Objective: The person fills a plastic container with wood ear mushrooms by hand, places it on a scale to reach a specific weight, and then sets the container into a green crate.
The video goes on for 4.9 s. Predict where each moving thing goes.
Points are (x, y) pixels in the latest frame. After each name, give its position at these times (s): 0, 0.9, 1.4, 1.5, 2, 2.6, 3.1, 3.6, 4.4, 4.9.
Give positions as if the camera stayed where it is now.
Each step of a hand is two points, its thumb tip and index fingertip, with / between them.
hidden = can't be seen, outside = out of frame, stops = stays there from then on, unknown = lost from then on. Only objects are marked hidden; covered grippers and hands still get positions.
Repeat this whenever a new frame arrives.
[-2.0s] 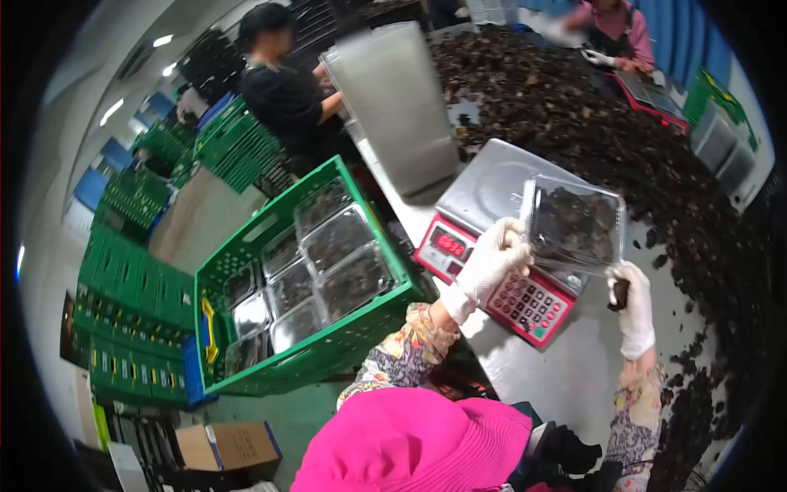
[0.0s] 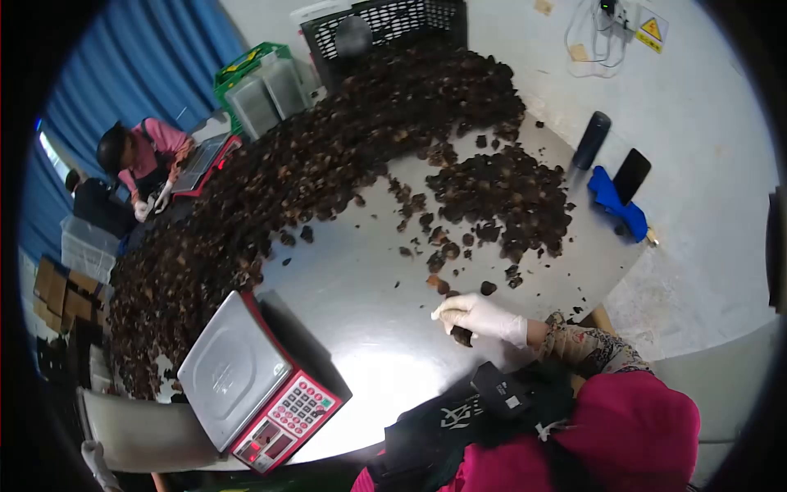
clear plastic clamshell container: hidden (372, 248) (345, 270) stops
small clump of wood ear mushrooms: (461, 335) (470, 251) (473, 207) (415, 242) (361, 304) (361, 304) (361, 304) (361, 304) (361, 304) hidden
handful of wood ear mushrooms: hidden hidden hidden hidden hidden hidden hidden hidden (449, 230) (421, 206)
left hand: (96, 443)/(93, 440) (384, 312)/(375, 291) (348, 309)/(321, 284) (354, 310)/(328, 282) (314, 339)/(292, 317) (489, 228)/(479, 189) (463, 330)/(459, 299) (453, 233)/(443, 225) (456, 229)/(448, 224) (430, 208)/(429, 196)
right hand: (442, 315)/(437, 322) (533, 188)/(530, 179) (495, 197)/(496, 190) (448, 225)/(446, 216) (510, 164)/(508, 159) (479, 183)/(472, 177) (466, 199)/(458, 188) (462, 210)/(455, 203) (478, 200)/(478, 194) (483, 178)/(479, 179)

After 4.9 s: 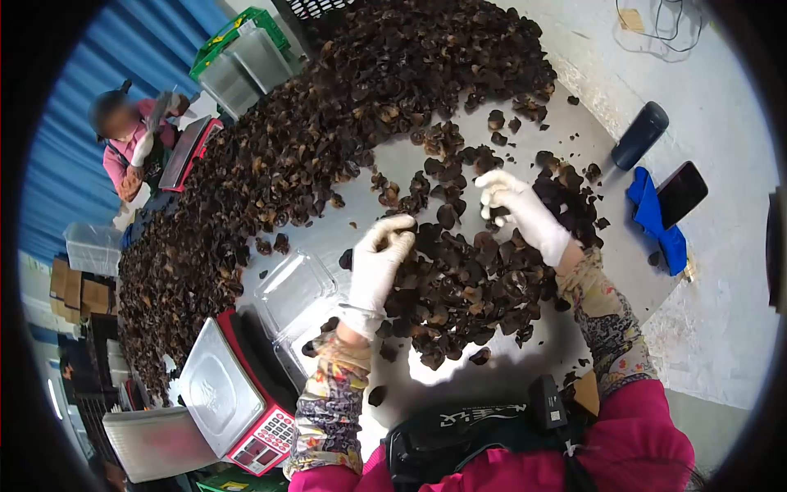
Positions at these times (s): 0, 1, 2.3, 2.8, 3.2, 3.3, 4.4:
handful of wood ear mushrooms: (396, 239) (409, 189) hidden (375, 241) (293, 346) (289, 352) (311, 351)
handful of wood ear mushrooms: (499, 214) (553, 201) (492, 191) (459, 221) (333, 336) (326, 343) (322, 342)
left hand: (408, 242)/(409, 223) (396, 173)/(404, 170) (420, 179)/(418, 179) (373, 224)/(382, 219) (272, 338)/(287, 333) (268, 347)/(283, 341) (384, 316)/(373, 309)
right hand: (488, 194)/(482, 193) (560, 167)/(532, 163) (481, 191)/(472, 185) (445, 214)/(433, 206) (320, 325)/(308, 314) (311, 332)/(300, 320) (479, 311)/(479, 308)

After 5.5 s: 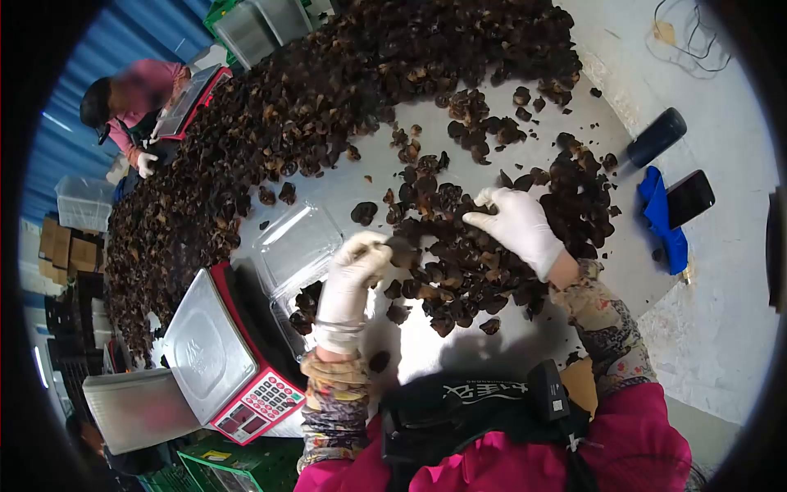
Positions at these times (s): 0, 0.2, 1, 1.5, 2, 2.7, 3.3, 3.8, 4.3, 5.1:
left hand: (395, 250)/(396, 245) (362, 247)/(366, 239) (341, 239)/(347, 228) (358, 221)/(363, 220) (315, 260)/(325, 247) (332, 304)/(320, 292) (402, 187)/(395, 176) (418, 251)/(394, 209) (321, 327)/(318, 316) (396, 297)/(394, 282)
right hand: (475, 214)/(481, 209) (469, 209)/(472, 207) (476, 220)/(469, 204) (481, 193)/(480, 191) (451, 175)/(451, 176) (444, 181)/(436, 174) (446, 184)/(448, 177) (464, 199)/(451, 202) (348, 306)/(347, 304) (496, 245)/(494, 227)

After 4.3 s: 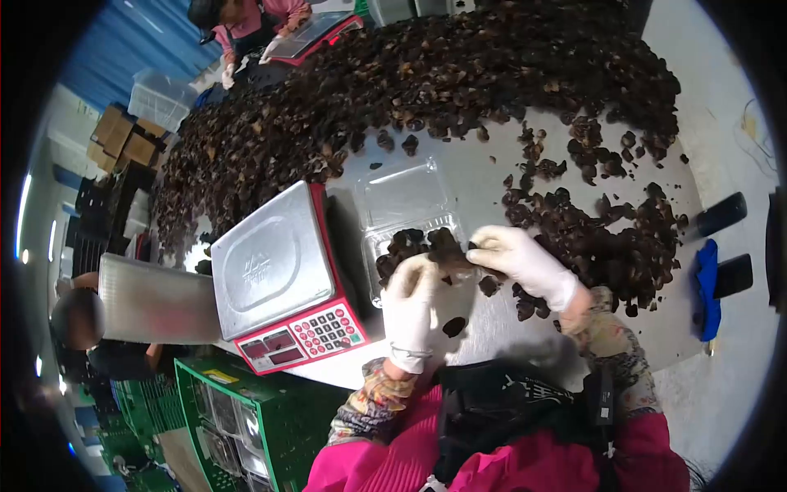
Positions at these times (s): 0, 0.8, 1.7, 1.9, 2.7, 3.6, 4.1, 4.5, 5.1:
left hand: (434, 268)/(433, 258) (510, 264)/(515, 249) (525, 210)/(530, 213) (532, 201)/(538, 206) (592, 186)/(595, 196) (571, 214)/(567, 217) (408, 260)/(396, 244) (429, 269)/(418, 241) (530, 294)/(540, 281)
right hand: (473, 255)/(469, 255) (590, 253)/(592, 236) (643, 223)/(634, 219) (662, 253)/(659, 240) (662, 247)/(657, 232) (620, 219)/(618, 223) (433, 277)/(422, 245) (550, 246)/(551, 240) (594, 239)/(600, 237)

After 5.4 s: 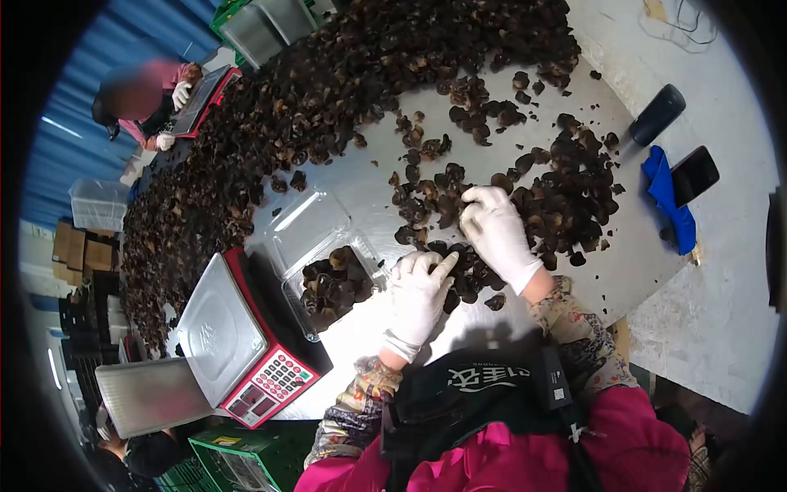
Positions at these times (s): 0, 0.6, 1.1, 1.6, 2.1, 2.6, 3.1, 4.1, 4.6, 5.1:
left hand: (447, 279)/(452, 260) (387, 254)/(390, 247) (406, 250)/(409, 242) (435, 249)/(440, 244) (321, 249)/(341, 249) (271, 296)/(277, 279) (293, 309)/(285, 285) (387, 306)/(393, 303) (399, 323)/(401, 317) (416, 315)/(412, 296)
right hand: (468, 224)/(471, 218) (473, 236)/(480, 230) (517, 202)/(507, 203) (491, 225)/(486, 211) (478, 222)/(479, 213) (325, 291)/(326, 270) (352, 296)/(346, 279) (433, 284)/(442, 275) (458, 240)/(458, 240) (414, 250)/(401, 243)

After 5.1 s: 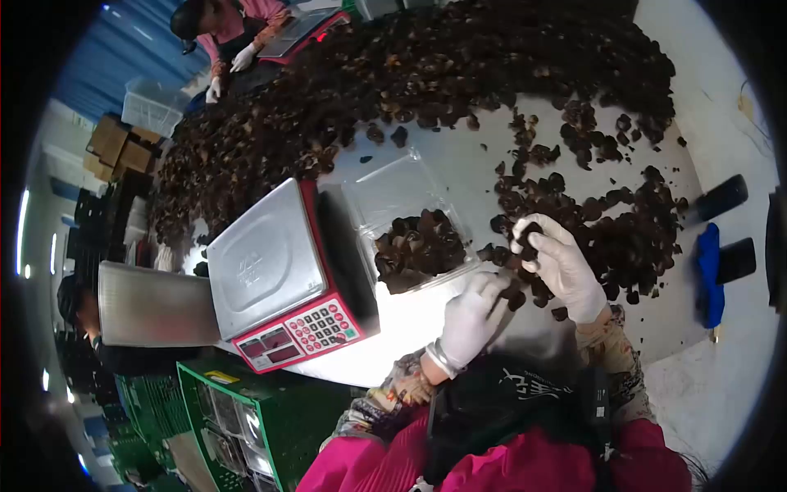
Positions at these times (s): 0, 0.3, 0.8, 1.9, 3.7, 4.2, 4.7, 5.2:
clear plastic clamshell container: (407, 225) (407, 225) (422, 238) (402, 239) hidden hidden hidden hidden
clear plastic clamshell container: hidden hidden hidden hidden hidden hidden (77, 245) (406, 204)
left hand: (500, 302)/(504, 282) (425, 271)/(388, 236) (342, 231)/(346, 213) (351, 305)/(342, 279) (226, 472)/(222, 487) (99, 303)/(83, 295) (82, 283)/(75, 284) (387, 261)/(378, 235)
right hand: (534, 238)/(520, 227) (426, 259)/(425, 232) (497, 222)/(480, 243) (462, 256)/(454, 245) (344, 354)/(336, 352) (491, 332)/(483, 323) (525, 202)/(526, 194) (604, 230)/(597, 232)

